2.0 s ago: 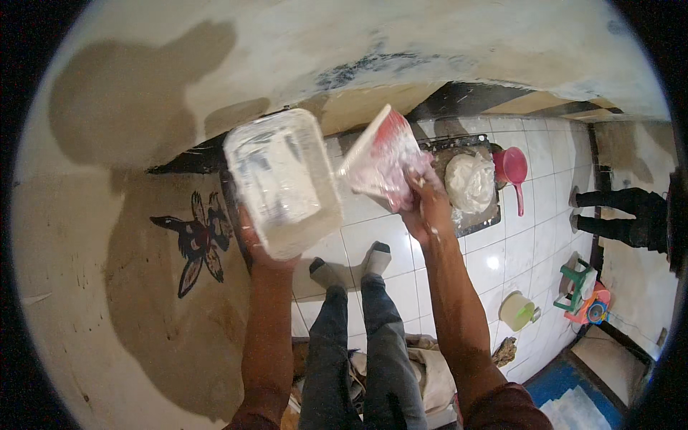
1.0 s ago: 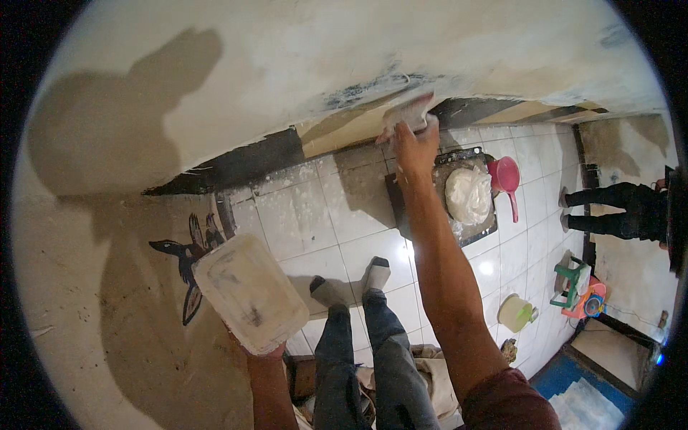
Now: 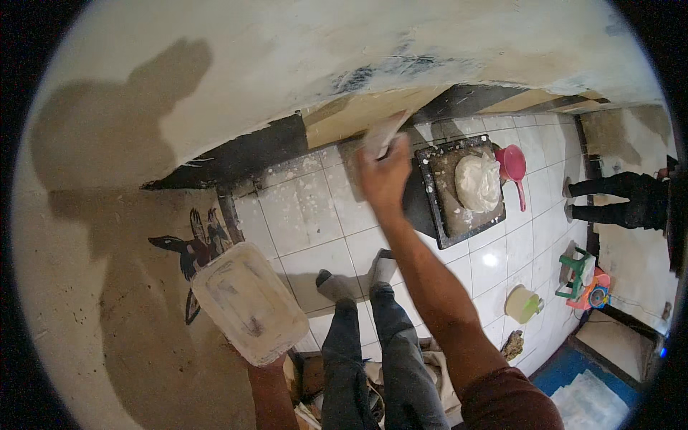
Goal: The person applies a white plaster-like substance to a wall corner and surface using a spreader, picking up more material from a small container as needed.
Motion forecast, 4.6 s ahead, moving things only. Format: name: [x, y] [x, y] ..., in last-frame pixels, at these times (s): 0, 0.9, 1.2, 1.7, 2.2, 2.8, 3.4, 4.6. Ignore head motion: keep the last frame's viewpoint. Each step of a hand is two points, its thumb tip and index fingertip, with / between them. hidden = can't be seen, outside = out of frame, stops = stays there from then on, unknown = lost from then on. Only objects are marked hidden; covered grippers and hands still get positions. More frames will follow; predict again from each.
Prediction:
red plaster-covered spreader: [384, 135] [417, 85] [268, 114] [451, 78] [365, 125] [327, 148] [269, 118] [412, 117]
right hand: [366, 147]/[384, 140] [389, 105]/[406, 98] [265, 151]/[286, 113] [431, 89]/[447, 85] [360, 139]/[368, 133] [310, 169]/[325, 149] [274, 146]/[289, 132] [399, 124]/[407, 116]

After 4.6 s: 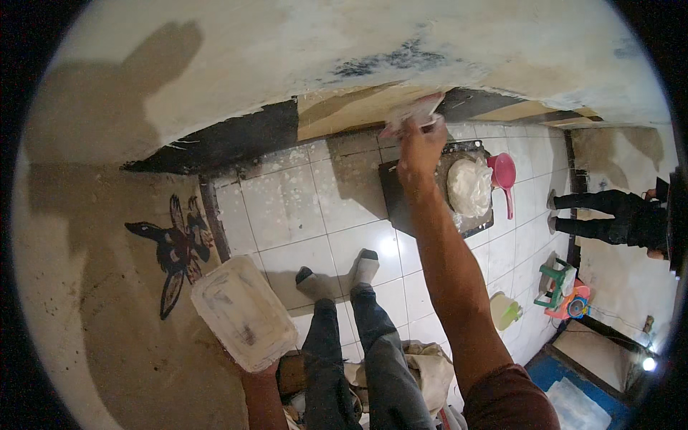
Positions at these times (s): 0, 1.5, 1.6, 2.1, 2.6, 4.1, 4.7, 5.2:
red plaster-covered spreader: [414, 114] [394, 85] [394, 82] [357, 112] [354, 82] [417, 104] [334, 127] [387, 80]
right hand: [400, 120]/[409, 113] [373, 110]/[380, 111] [372, 108]/[379, 108] [357, 133]/[361, 133] [333, 111]/[341, 97] [393, 115]/[402, 121] [325, 149]/[329, 143] [401, 72]/[400, 76]

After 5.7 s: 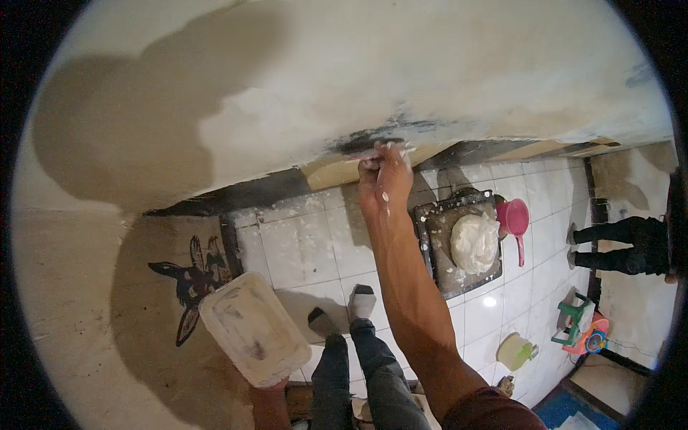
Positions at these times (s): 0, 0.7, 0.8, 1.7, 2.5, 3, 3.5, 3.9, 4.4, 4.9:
translucent plastic plaster container: hidden hidden hidden hidden hidden hidden [241, 362] [255, 353] [263, 355] [266, 356]
red plaster-covered spreader: [376, 154] [367, 178] [350, 145] [435, 166] [488, 140] [269, 202] [462, 160] [316, 190] [456, 137] [382, 200]
right hand: [383, 153]/[384, 148] [364, 171]/[365, 164] [353, 155]/[354, 149] [438, 167]/[438, 157] [474, 159]/[475, 159] [270, 237]/[274, 227] [454, 168]/[454, 167] [317, 212]/[327, 204] [434, 153]/[443, 150] [386, 202]/[387, 199]

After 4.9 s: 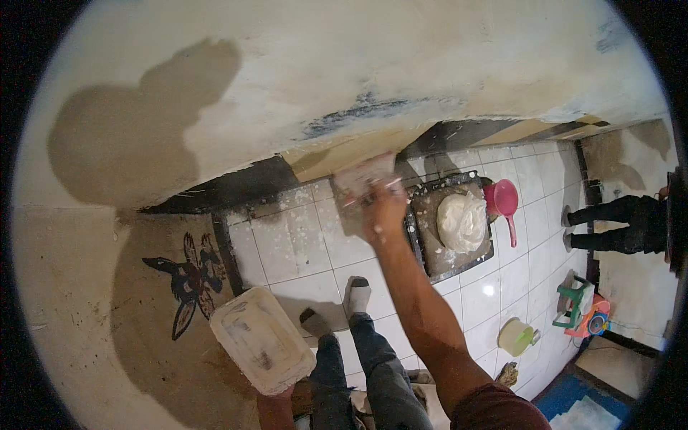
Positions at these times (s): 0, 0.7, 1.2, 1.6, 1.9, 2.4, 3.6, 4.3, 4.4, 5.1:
translucent plastic plaster container: [262, 341] [256, 359] outside hidden hidden hidden hidden hidden hidden hidden
red plaster-covered spreader: [367, 178] [340, 366] hidden hidden hidden hidden hidden hidden hidden hidden
left hand: [242, 352]/[255, 330] [220, 369]/[237, 347] unknown
right hand: [370, 181]/[372, 178] [392, 401]/[377, 345] unknown

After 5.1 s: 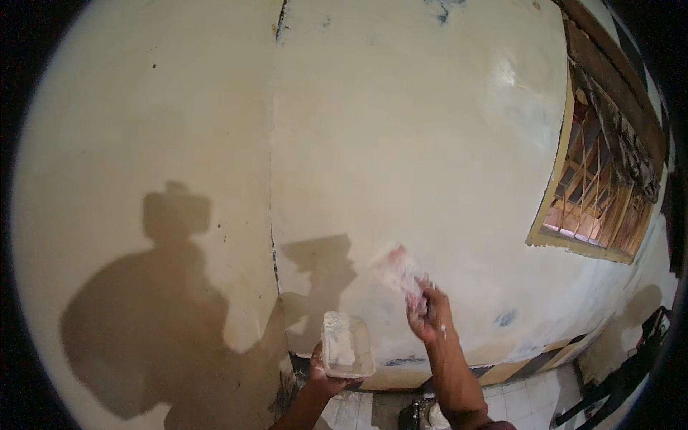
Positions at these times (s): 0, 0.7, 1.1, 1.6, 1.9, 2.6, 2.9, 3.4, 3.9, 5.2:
translucent plastic plaster container: [348, 345] [307, 353] [303, 359] [305, 363] [282, 365] [286, 365] [289, 365] [293, 368] [288, 366] [284, 370]
red plaster-covered spreader: [401, 275] [308, 69] [310, 169] [320, 85] [289, 124] [298, 176] [304, 46] [281, 161] [309, 186] [290, 55]
left hand: [321, 340]/[351, 335] [284, 360]/[309, 341] [278, 360]/[306, 349] [275, 360]/[306, 355] [271, 386]/[288, 355] [268, 375]/[292, 355] [267, 375]/[290, 354] [268, 366]/[296, 358] [259, 365]/[292, 353] [262, 372]/[288, 359]
right hand: [423, 282]/[418, 275] [321, 96]/[318, 81] [307, 185]/[300, 165] [317, 103]/[310, 91] [298, 138]/[287, 125] [315, 179]/[296, 164] [317, 57]/[299, 49] [299, 169]/[286, 157] [320, 200]/[304, 182] [311, 62]/[297, 53]

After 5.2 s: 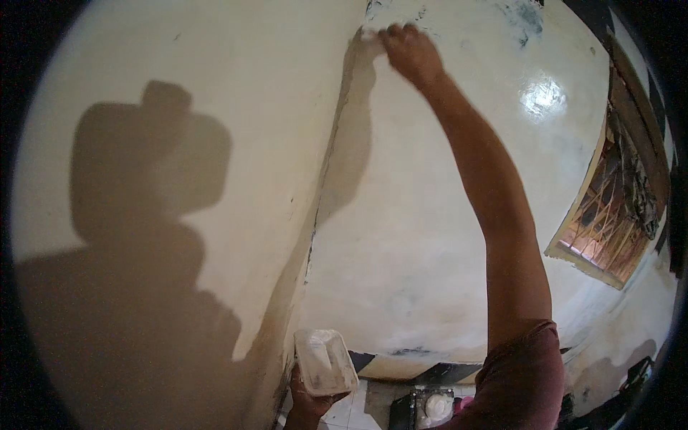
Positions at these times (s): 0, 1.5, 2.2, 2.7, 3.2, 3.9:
red plaster-covered spreader: [376, 38] [403, 85] [429, 96] [370, 120] [427, 135] [457, 106]
right hand: [397, 50]/[384, 37] [410, 101]/[398, 85] [447, 115]/[435, 101] [392, 139]/[379, 125] [443, 153]/[431, 136] [475, 119]/[460, 105]

